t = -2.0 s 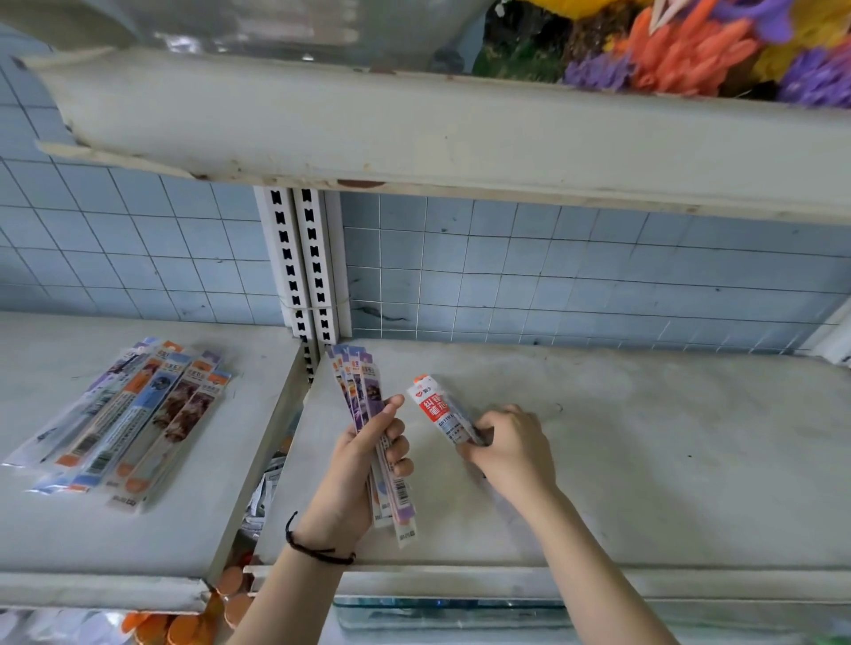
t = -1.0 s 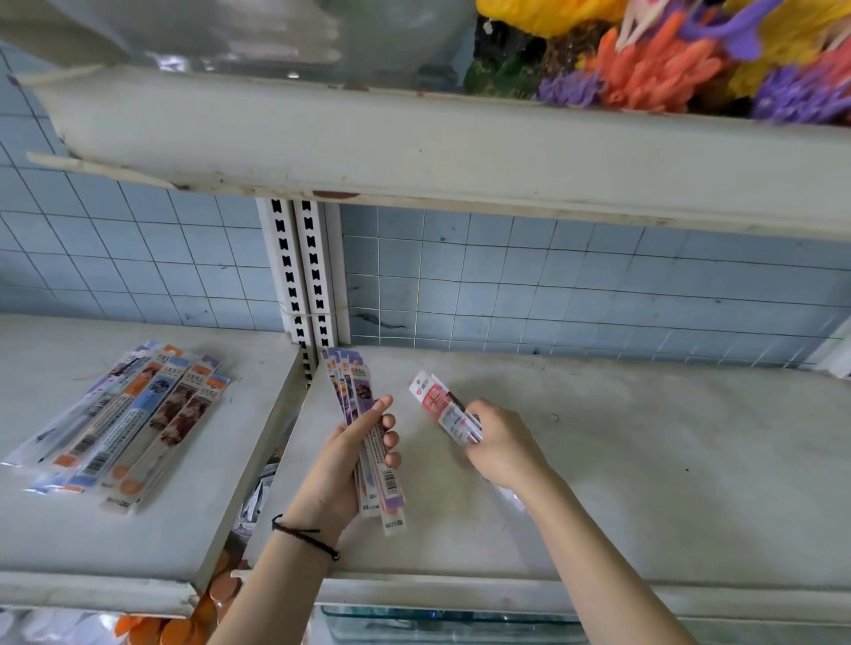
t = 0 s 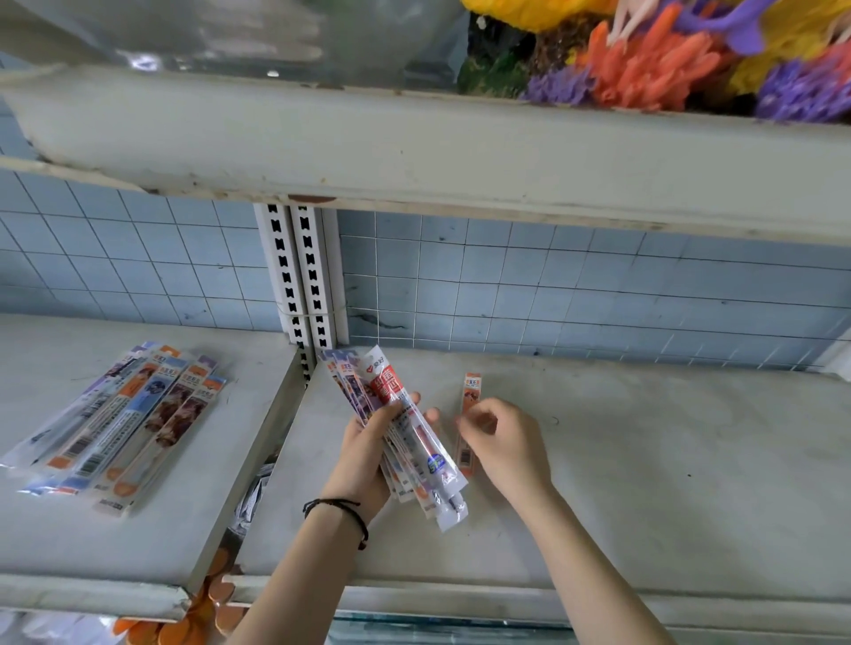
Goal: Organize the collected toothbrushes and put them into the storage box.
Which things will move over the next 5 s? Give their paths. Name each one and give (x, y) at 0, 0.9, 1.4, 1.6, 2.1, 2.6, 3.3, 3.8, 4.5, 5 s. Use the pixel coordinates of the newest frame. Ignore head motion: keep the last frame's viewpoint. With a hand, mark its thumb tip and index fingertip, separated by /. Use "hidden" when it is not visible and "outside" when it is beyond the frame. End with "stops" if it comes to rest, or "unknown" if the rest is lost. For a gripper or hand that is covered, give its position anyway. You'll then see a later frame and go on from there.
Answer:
bunch of purple toothbrush packets: (380, 428) (392, 401) (442, 390) (460, 414) (478, 411) (467, 407) (443, 381) (226, 399) (37, 392) (101, 388)
red and white toothbrush packet: (415, 432) (427, 412) (458, 400) (473, 414) (490, 410) (477, 406) (450, 383) (234, 403) (44, 397) hidden
orange toothbrush packet: (469, 423) (440, 395) (476, 413) (486, 454) (501, 440) (491, 425) (454, 390) (228, 413) (32, 396) (96, 391)
bunch of orange and blue toothbrush packets: (122, 424) (122, 424) (122, 424) (122, 424) (122, 424) (122, 424) (122, 424) (122, 424) (122, 424) (136, 413)
left hand: (405, 403)/(420, 398) (422, 371)/(439, 372) (489, 419)/(481, 409) (492, 456)/(482, 439) (516, 456)/(493, 440) (500, 445)/(489, 429) (464, 457)/(448, 435) (234, 435)/(227, 408) (54, 409)/(64, 417) (114, 401)/(110, 400)
right hand: (458, 413)/(466, 420) (445, 431)/(461, 426) (479, 298)/(494, 266) (448, 350)/(461, 311) (458, 379)/(460, 340) (451, 375)/(455, 326) (414, 347)/(431, 311) (221, 331)/(241, 324) (169, 363)/(203, 369) (115, 356)/(176, 371)

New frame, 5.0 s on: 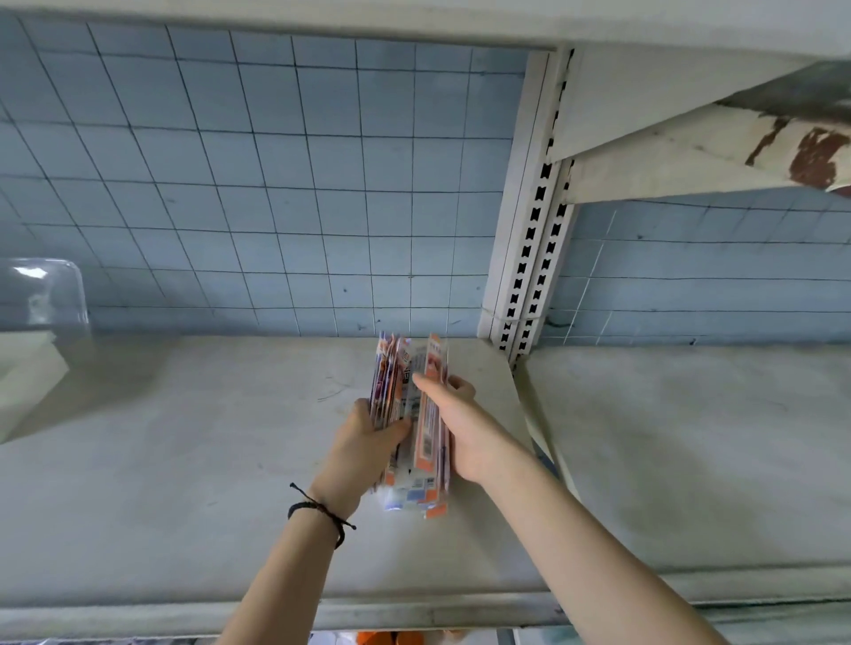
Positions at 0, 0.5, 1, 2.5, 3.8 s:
bunch of purple toothbrush packets: (387, 406) (399, 408) (407, 402) (387, 384) (392, 385)
orange toothbrush packet: (398, 410) (410, 405) (420, 398) hidden hidden
bunch of orange and blue toothbrush packets: (425, 428) (443, 416) (452, 404) (422, 376) (425, 379)
left hand: (409, 418)/(394, 417) (421, 401)/(419, 401) (452, 424)/(422, 384) (445, 425)/(398, 349) (438, 422)/(419, 365)
right hand: (405, 373)/(430, 384) (409, 384)/(435, 380) (417, 395)/(420, 371) (412, 348)/(412, 322) (402, 380)/(423, 321)

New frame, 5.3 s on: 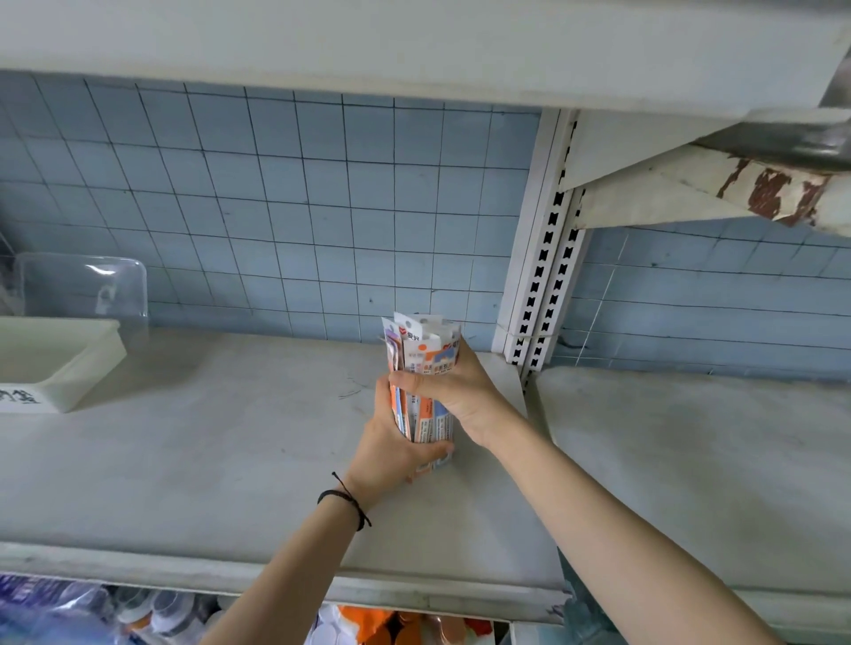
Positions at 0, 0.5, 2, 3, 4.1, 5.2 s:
bunch of purple toothbrush packets: (404, 396) (434, 399) outside (20, 326) outside (3, 330)
bunch of orange and blue toothbrush packets: (428, 392) (453, 394) outside outside outside outside
left hand: (451, 448)/(415, 389) (465, 447)/(465, 402) outside outside outside/(0, 304) outside
right hand: (392, 387)/(403, 336) (417, 354)/(417, 335) (45, 317)/(41, 327) (59, 313)/(63, 318) (17, 309)/(49, 301) (17, 356)/(59, 310)

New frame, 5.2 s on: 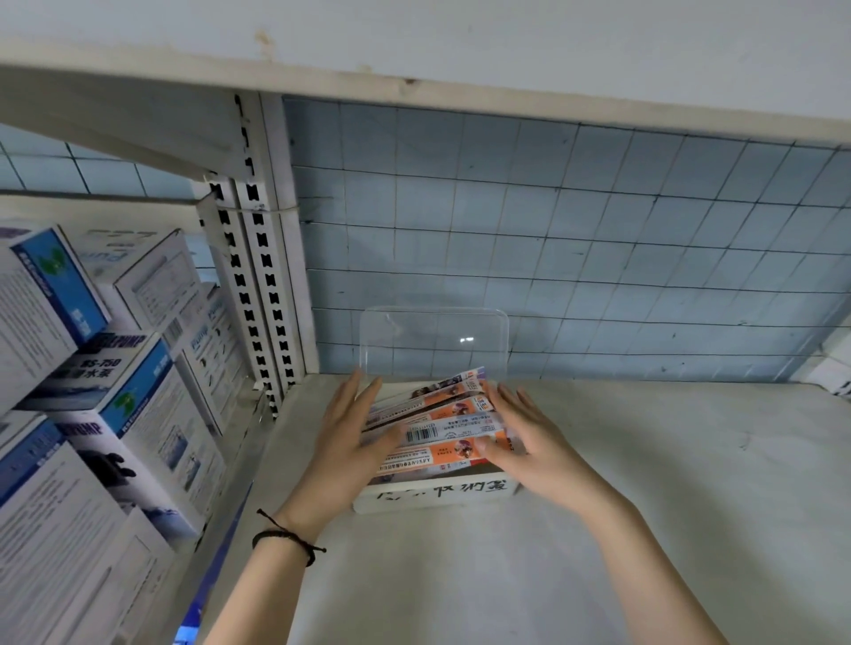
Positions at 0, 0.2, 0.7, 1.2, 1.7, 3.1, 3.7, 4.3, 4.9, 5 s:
clear plastic lid: (433, 351) (433, 351) (433, 351) (433, 351) (433, 351) (423, 345) (433, 435) stops
left hand: (401, 422)/(381, 369) (405, 446)/(374, 367) (401, 437)/(373, 373) (402, 442)/(388, 383) (406, 444)/(398, 394) (339, 342)/(375, 352) (347, 382)/(361, 380) (370, 405)/(358, 383) (338, 385)/(361, 403) (348, 378)/(372, 399)
right hand: (472, 438)/(477, 377) (475, 451)/(477, 385) (483, 439)/(486, 365) (476, 423)/(454, 390) (441, 432)/(427, 402) (521, 347)/(487, 350) (550, 378)/(502, 371) (502, 396)/(494, 375) (499, 390)/(491, 381) (491, 378)/(483, 396)

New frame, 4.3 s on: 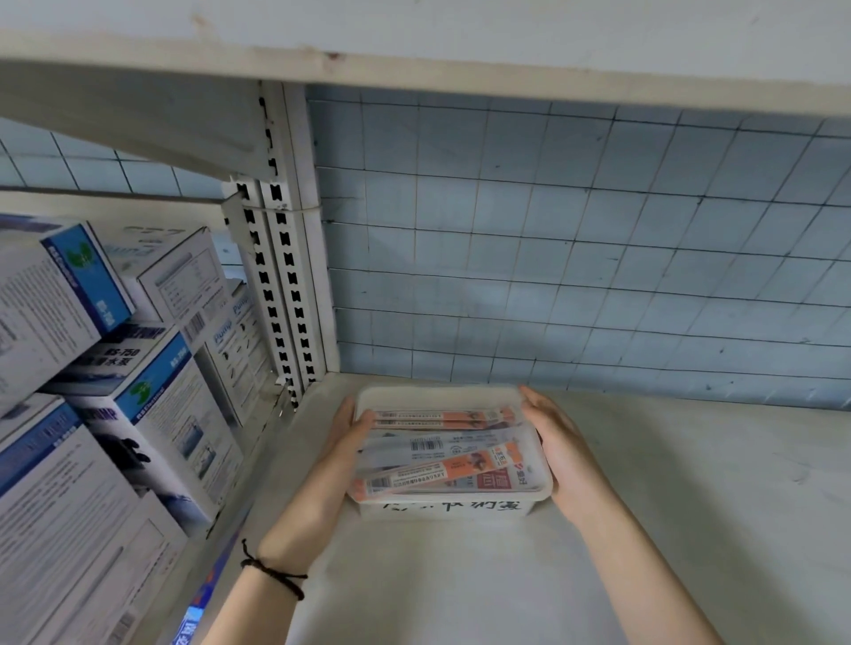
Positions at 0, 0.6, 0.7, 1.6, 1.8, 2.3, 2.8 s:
left hand: (378, 408)/(371, 384) (350, 385)/(374, 405) (361, 379)/(385, 401) (364, 394)/(370, 389) (357, 406)/(385, 402) (377, 399)/(392, 380) (427, 445)/(391, 379)
right hand: (520, 406)/(514, 384) (517, 400)/(510, 389) (509, 387)/(500, 405) (511, 385)/(503, 388) (514, 401)/(500, 392) (515, 397)/(523, 373) (472, 447)/(479, 394)

